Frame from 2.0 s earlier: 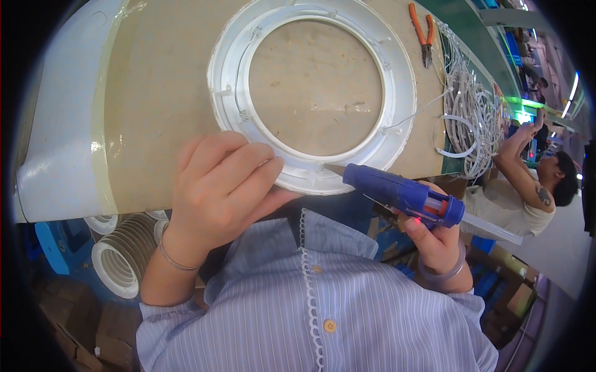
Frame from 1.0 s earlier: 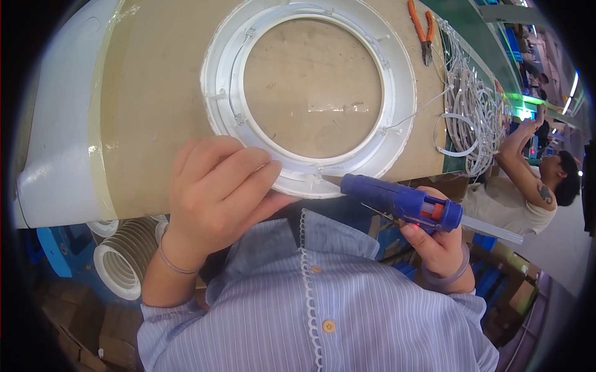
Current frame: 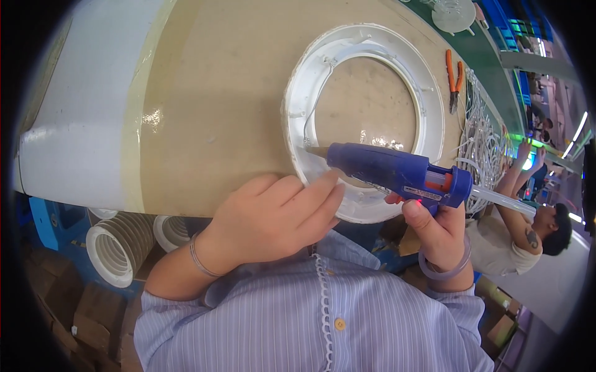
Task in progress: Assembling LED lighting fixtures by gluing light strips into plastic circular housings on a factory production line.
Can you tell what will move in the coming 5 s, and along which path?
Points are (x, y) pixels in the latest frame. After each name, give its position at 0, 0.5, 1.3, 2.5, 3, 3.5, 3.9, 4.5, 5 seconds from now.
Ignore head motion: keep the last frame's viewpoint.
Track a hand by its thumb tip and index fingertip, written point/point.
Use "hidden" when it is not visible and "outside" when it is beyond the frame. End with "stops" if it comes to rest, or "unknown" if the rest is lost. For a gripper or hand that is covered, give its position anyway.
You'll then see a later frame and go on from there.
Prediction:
white plastic ring housing with LED strip: (363, 121) (363, 121) (362, 122) (371, 121) (363, 123) (355, 121) (355, 122) (375, 131) (375, 131)
blue hot glue gun: (399, 173) (397, 173) (403, 171) (449, 124) (504, 166) (496, 173) (488, 167) (494, 172) (493, 162)
left hand: (320, 212)/(331, 190) (320, 212)/(323, 192) (317, 212)/(324, 193) (319, 230)/(325, 205) (377, 49)/(375, 47) (379, 50)/(380, 44) (375, 52)/(380, 48) (351, 257)/(346, 257) (397, 283)/(395, 285)
right hand: (404, 211)/(399, 175) (403, 213)/(398, 176) (407, 208)/(404, 173) (455, 150)/(444, 129) (501, 189)/(488, 170) (494, 196)/(484, 174) (488, 190)/(477, 172) (493, 191)/(480, 168) (488, 188)/(479, 165)

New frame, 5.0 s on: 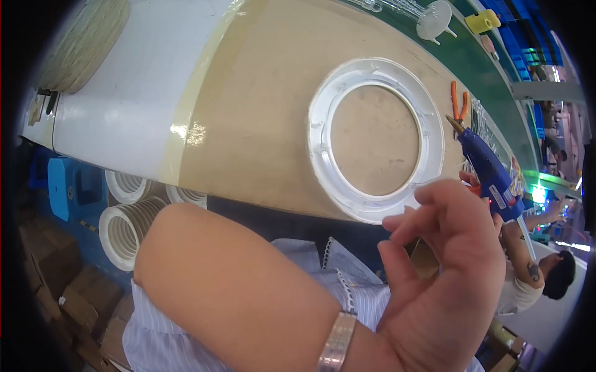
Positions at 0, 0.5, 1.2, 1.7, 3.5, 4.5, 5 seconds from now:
white plastic ring housing with LED strip: (375, 139) (375, 139) (364, 135) (365, 134) (374, 132) (376, 134) (375, 137)
blue hot glue gun: (487, 173) (434, 117) (411, 100) (415, 106) (448, 113) (471, 144) (461, 169)
left hand: (386, 266)/(382, 263) (352, 240)/(355, 226) (322, 205)/(327, 197) (315, 202)/(323, 198) (309, 202)/(319, 195) (302, 202)/(312, 196) (294, 200)/(308, 192)
right hand: (483, 198)/(474, 178) (438, 141)/(433, 119) (417, 119)/(408, 120) (420, 124)/(410, 124) (446, 128)/(444, 117) (470, 159)/(460, 154) (460, 184)/(454, 179)

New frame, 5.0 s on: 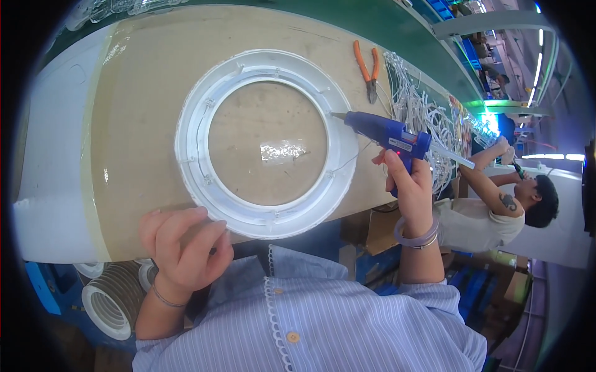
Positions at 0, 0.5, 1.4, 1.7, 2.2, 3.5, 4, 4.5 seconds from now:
white plastic ring housing with LED strip: (267, 143) (268, 142) (267, 143) (269, 143) (269, 142) (267, 141) (149, 119) (65, 129)
blue hot glue gun: (390, 136) (392, 135) (394, 135) (387, 142) (402, 142) (397, 150) (439, 157) (358, 130)
left hand: (214, 235)/(219, 226) (215, 234)/(217, 227) (212, 236)/(216, 230) (214, 235)/(216, 227) (174, 151)/(164, 123) (177, 140)/(178, 117) (71, 174)/(77, 148) (38, 191)/(42, 176)
right hand: (393, 153)/(386, 148) (393, 152)/(386, 148) (391, 155)/(395, 141) (386, 158)/(390, 144) (407, 158)/(391, 155) (401, 171)/(391, 159) (444, 181)/(427, 167) (369, 158)/(374, 128)

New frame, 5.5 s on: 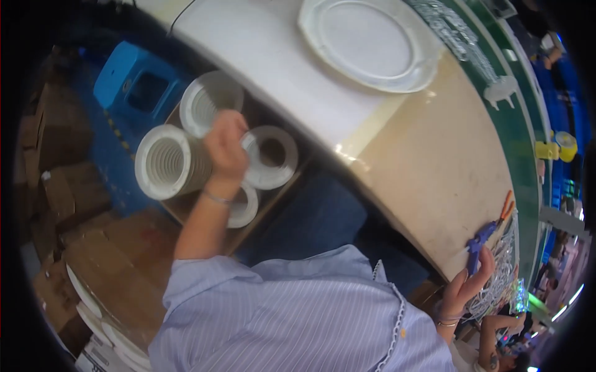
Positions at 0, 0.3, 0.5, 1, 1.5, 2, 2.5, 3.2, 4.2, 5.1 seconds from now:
short stack of white ring housings: (270, 156) (270, 156) (270, 156) (255, 168) (250, 166) (245, 165) (239, 162) (260, 157) (459, 208) (508, 239)
left hand: (235, 116)/(244, 121) (256, 169)/(258, 171) (232, 166)/(234, 165) (297, 136)/(298, 132) (370, 95)/(373, 93) (369, 102)/(373, 102) (332, 112)/(335, 112) (247, 217)/(251, 217) (409, 250)/(379, 225) (553, 176)/(533, 157)
right hand: (467, 272)/(485, 249) (404, 239)/(405, 212) (397, 224)/(401, 200) (367, 228)/(379, 200) (360, 219)/(371, 203) (360, 226)/(367, 213) (354, 223)/(367, 199) (370, 212)/(384, 185) (455, 284)/(479, 274) (487, 267)/(496, 246)

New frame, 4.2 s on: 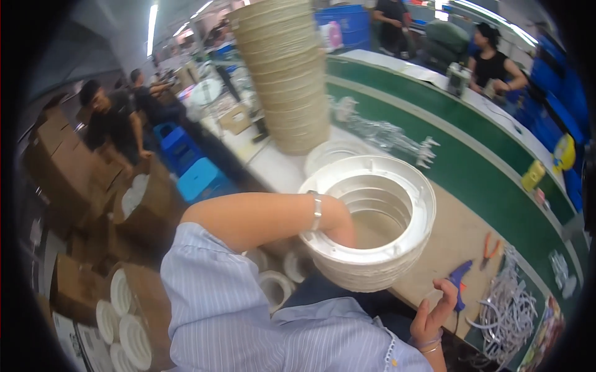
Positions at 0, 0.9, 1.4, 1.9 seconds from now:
short stack of white ring housings: (369, 221) (422, 230) (410, 242) (426, 245)
left hand: (356, 259)/(347, 259) (382, 170)/(395, 175) (371, 215)/(383, 209) (403, 217)/(409, 205)
right hand: (425, 302)/(442, 283) (461, 284)/(470, 267) (463, 264)/(452, 252) (479, 263)/(478, 248)

